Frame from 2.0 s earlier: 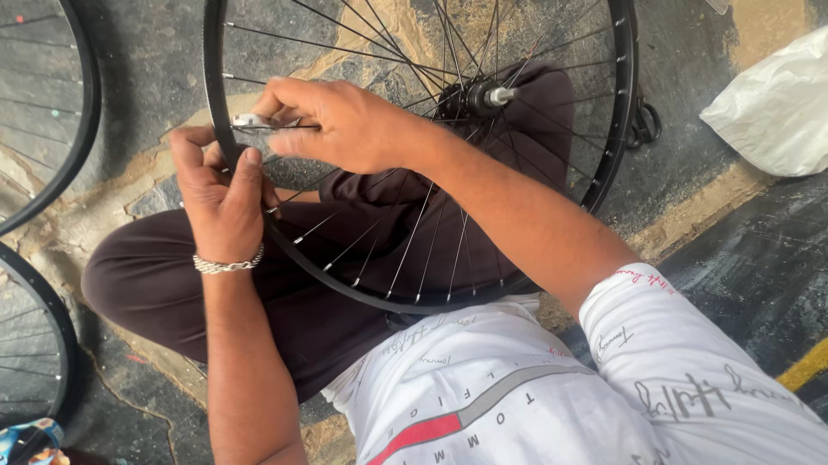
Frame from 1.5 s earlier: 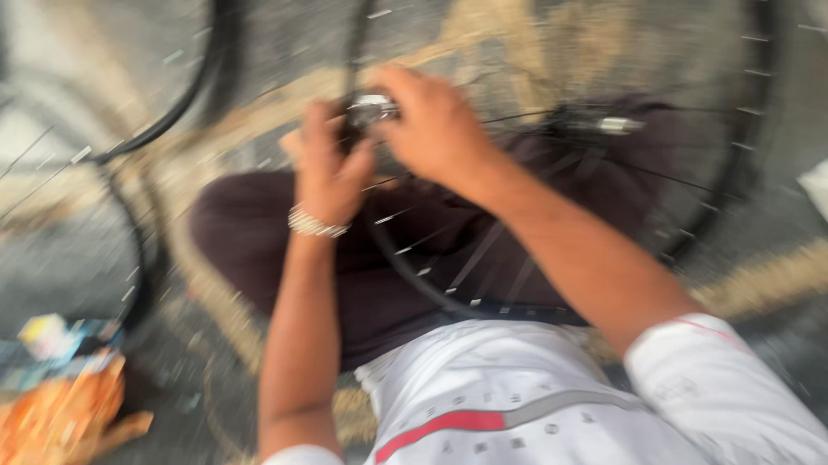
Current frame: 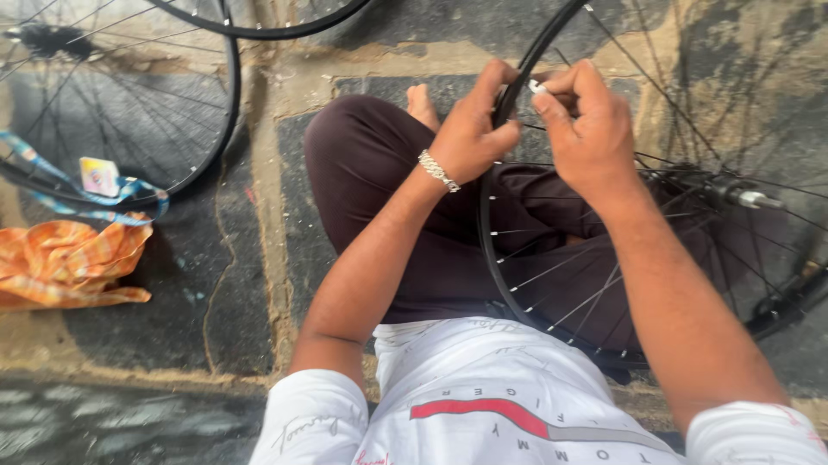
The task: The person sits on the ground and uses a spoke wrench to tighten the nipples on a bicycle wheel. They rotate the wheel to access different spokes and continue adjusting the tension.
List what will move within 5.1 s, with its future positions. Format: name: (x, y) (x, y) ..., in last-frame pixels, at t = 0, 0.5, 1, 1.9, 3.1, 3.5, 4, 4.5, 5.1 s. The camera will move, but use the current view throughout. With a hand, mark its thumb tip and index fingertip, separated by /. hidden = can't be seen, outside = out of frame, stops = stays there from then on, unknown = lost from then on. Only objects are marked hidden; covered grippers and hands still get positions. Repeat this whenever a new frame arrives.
black spoked bicycle wheel: (701, 189) (689, 185) (676, 173) (668, 169) (671, 167) (673, 167) (672, 167) (670, 167) (678, 168)
round silver spoke wrench: (540, 88) (529, 86) (513, 91) (493, 103) (514, 97) (510, 100) (508, 102) (498, 104) (514, 107)
left hand: (519, 121)/(520, 84) (491, 115)/(503, 98) (488, 90)/(500, 62) (487, 88)/(497, 64) (492, 91)/(500, 63) (492, 90)/(501, 63) (492, 92)/(503, 66) stops
right hand: (538, 95)/(553, 94) (526, 88)/(546, 92) (512, 98)/(527, 90) (499, 110)/(505, 103) (505, 106)/(519, 93) (500, 117)/(528, 91) (508, 106)/(501, 94) (494, 117)/(507, 104) (504, 123)/(517, 111)

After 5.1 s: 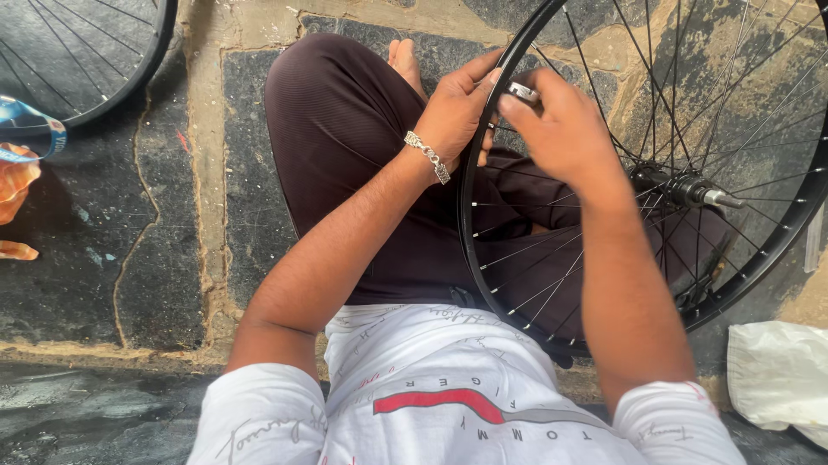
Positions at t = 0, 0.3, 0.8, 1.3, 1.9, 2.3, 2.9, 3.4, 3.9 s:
black spoked bicycle wheel: (668, 186) (662, 187) (661, 187) (661, 191) (661, 192) (662, 191) (673, 206) (655, 206) (681, 220)
round silver spoke wrench: (521, 92) (519, 86) (517, 88) (519, 96) (512, 84) (519, 86) (554, 68) (501, 145) (544, 94)
left hand: (500, 72)/(509, 47) (498, 74)/(510, 48) (498, 77)/(506, 53) (497, 76)/(505, 52) (496, 75)/(507, 52) (495, 76)/(505, 52) (521, 59)/(537, 26) (471, 128)/(487, 124) (529, 49)/(537, 68)
right hand: (510, 108)/(521, 97) (507, 106)/(520, 70) (512, 107)/(522, 106) (508, 99)/(520, 86) (504, 94)/(501, 71) (500, 103)/(529, 82) (562, 71)/(572, 73) (507, 141)/(515, 130) (550, 90)/(566, 80)

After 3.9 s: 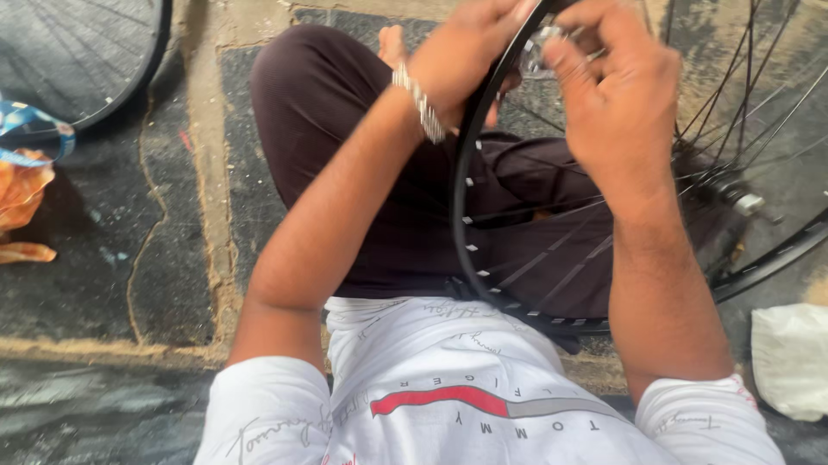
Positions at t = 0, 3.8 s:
black spoked bicycle wheel: (706, 178) (652, 200)
left hand: (526, 9)/(538, 30) (484, 85)/(492, 105)

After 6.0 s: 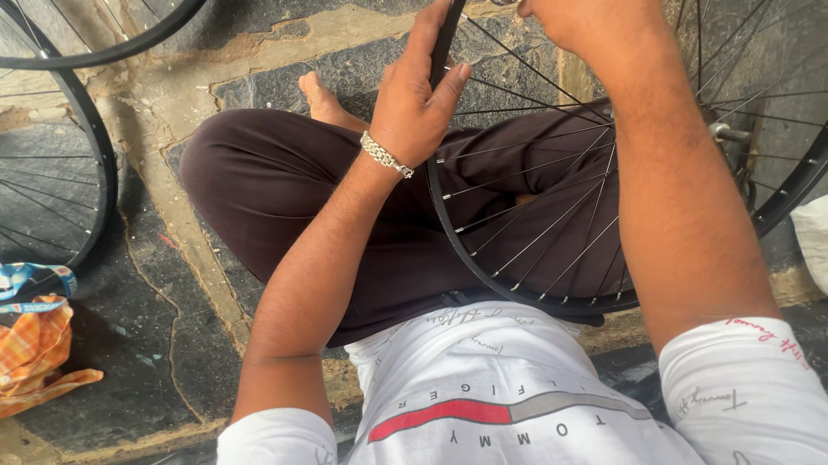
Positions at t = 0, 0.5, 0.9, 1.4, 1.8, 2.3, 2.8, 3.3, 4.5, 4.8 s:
black spoked bicycle wheel: (673, 124) (670, 122) (672, 126) (679, 121) (686, 116) (703, 120) (702, 112) (691, 112) (595, 121) (616, 117)
round silver spoke wrench: hidden hidden (476, 34) (477, 21) (476, 26) (476, 31) (468, 35) (478, 32) outside (473, 5)
left hand: (467, 69)/outside (465, 69)/outside (469, 70)/outside (465, 66)/(444, 4) (453, 71)/(444, 10) (452, 74)/(444, 16) (455, 71)/(444, 12) (458, 71)/(446, 14) (464, 37)/outside (461, 39)/outside
right hand: outside/(537, 8) (523, 25)/(532, 10) (499, 12)/(482, 22) (485, 26)/(484, 29) (463, 38)/(478, 25) (476, 46)/(486, 52) (462, 52)/(476, 50) (480, 40)/(488, 43) (489, 25)/(491, 5) (492, 20)/outside

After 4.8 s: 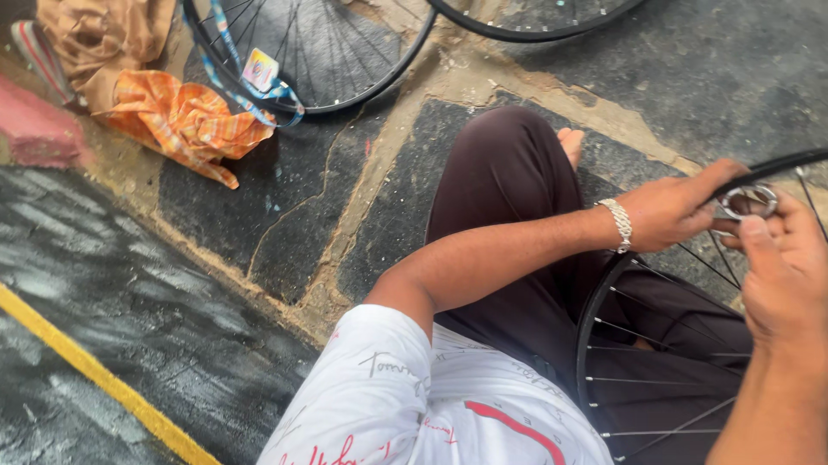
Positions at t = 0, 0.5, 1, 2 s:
black spoked bicycle wheel: (796, 355) (823, 367) (823, 354) outside
round silver spoke wrench: (749, 201) (707, 201) (749, 198) (722, 214)
left hand: (711, 214)/(743, 169) (657, 215)/(694, 174) (677, 197)/(706, 167) (714, 189)/(741, 166)
right hand: (756, 220)/(757, 204) (715, 204)/(718, 200) (727, 202)/(766, 185) (751, 206)/(720, 203)

